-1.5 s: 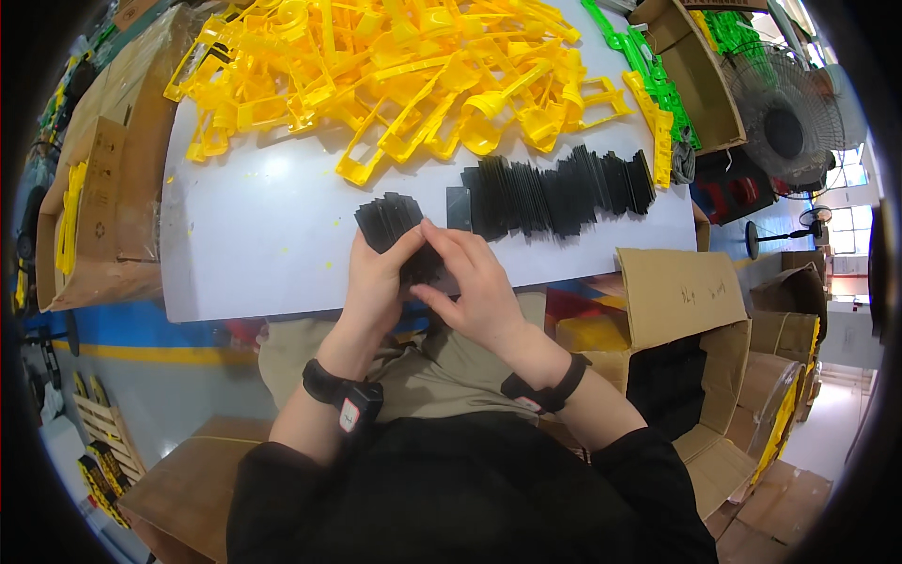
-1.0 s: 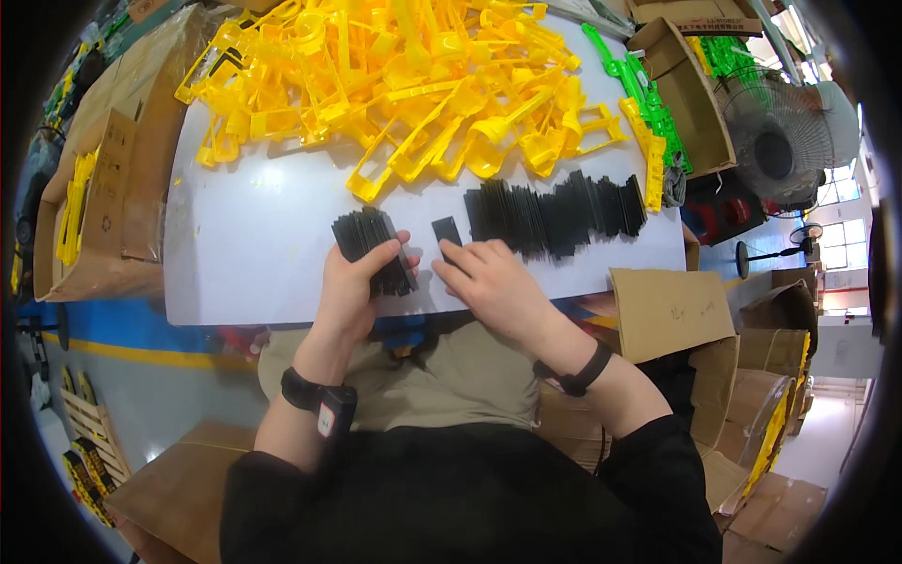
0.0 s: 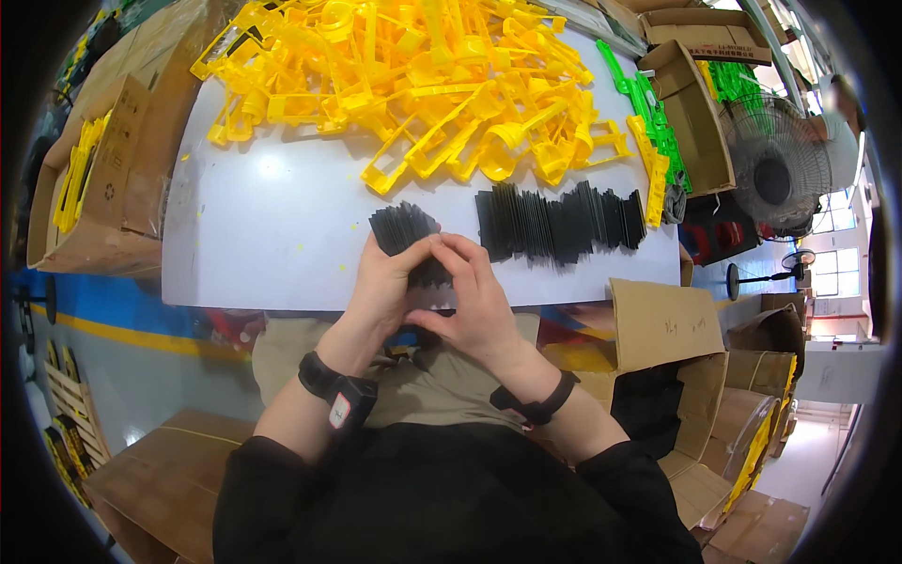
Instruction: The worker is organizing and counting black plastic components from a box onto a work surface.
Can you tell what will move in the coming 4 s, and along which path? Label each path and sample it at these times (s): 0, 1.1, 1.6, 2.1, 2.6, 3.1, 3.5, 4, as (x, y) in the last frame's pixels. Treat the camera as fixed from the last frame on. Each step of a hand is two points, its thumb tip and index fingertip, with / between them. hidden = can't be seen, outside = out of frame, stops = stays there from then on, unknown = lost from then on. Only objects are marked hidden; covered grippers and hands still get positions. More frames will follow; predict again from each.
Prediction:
stack of black plastic strips: (411, 240) (429, 239) (450, 237) (456, 234) (476, 237) stops
left hand: (433, 239)/(422, 227) (411, 290)/(438, 226) (442, 282)/(467, 232) (452, 274)/(466, 239) (473, 266)/(492, 225) stops
right hand: (414, 316)/(436, 244) (430, 286)/(458, 225) (441, 281)/(470, 209) (490, 225)/(519, 186) (507, 217)/(525, 185) (512, 218)/(528, 191) stops

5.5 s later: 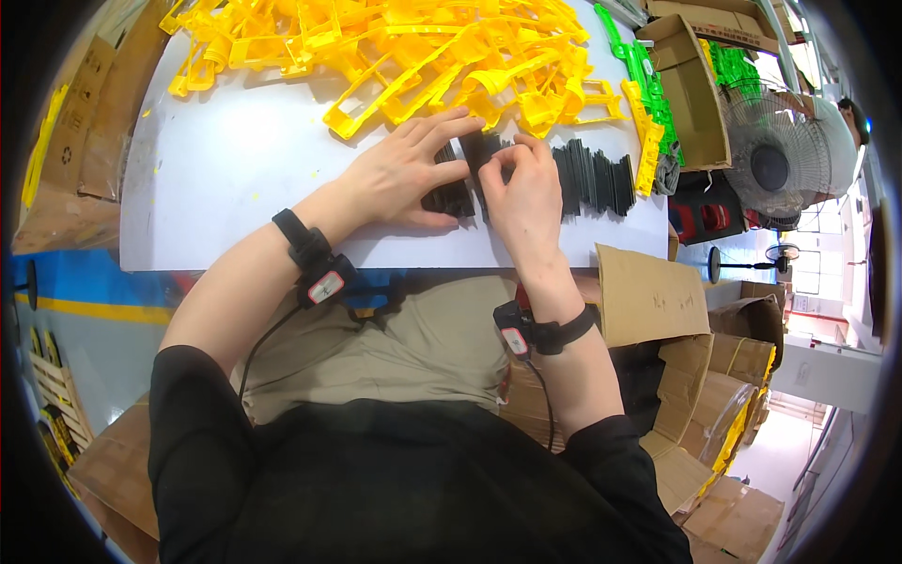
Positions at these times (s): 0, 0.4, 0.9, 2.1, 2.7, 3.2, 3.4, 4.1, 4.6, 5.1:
stack of black plastic strips: (448, 186) (477, 190) (467, 185) (469, 178) hidden hidden hidden hidden hidden hidden
left hand: (450, 214)/(459, 173) (468, 225)/(478, 186) (459, 222)/(478, 178) (460, 214)/(503, 182) (421, 191)/(452, 156) (452, 283)/(469, 260) (462, 298)/(473, 280) (462, 301)/(459, 291) stops
right hand: (492, 165)/(501, 163) (638, 153)/(633, 146) (668, 193)/(671, 196) (578, 169)/(599, 179) (726, 274)/(703, 245) (547, 345)/(574, 331) (556, 331)/(563, 326) (539, 329)/(543, 329) (525, 343)/(537, 332) (523, 336)/(529, 338)

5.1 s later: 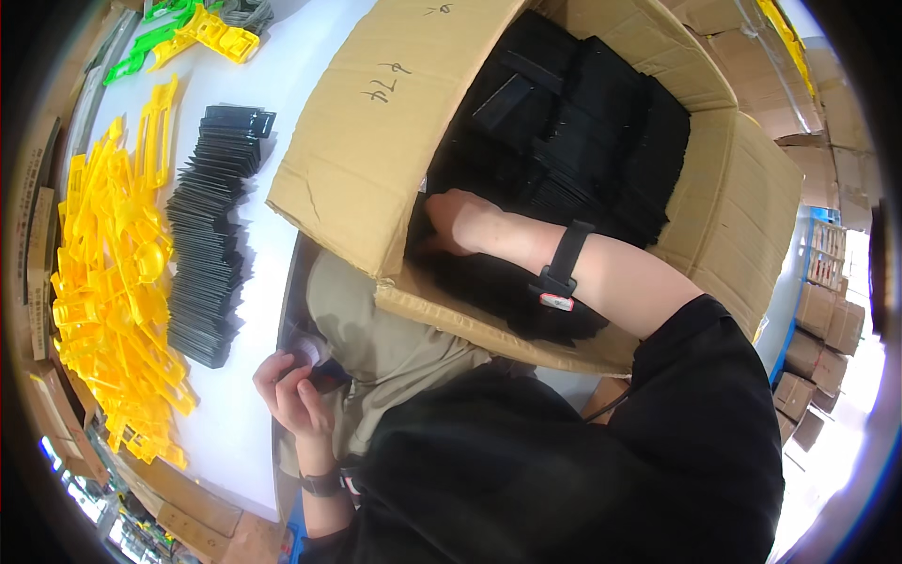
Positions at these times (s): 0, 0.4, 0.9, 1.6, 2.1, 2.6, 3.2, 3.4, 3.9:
bundle of glossy black plastic strips: hidden hidden hidden hidden hidden hidden (536, 117) (444, 181) (313, 296)
left hand: (301, 378)/(305, 371) (301, 374)/(306, 367) (300, 372)/(305, 367) (301, 370)/(307, 366) (303, 366)/(308, 362) (301, 367)/(307, 363) (291, 378)/(297, 364) (287, 390)/(292, 327) (322, 308)/(296, 254)
right hand: (427, 250)/(444, 229) (417, 245)/(436, 232) (428, 260)/(431, 223) (438, 279)/(424, 231) (438, 281)/(425, 237) (438, 276)/(426, 229) (538, 119)/(487, 113) (431, 200)/(388, 163) (274, 271)/(288, 278)

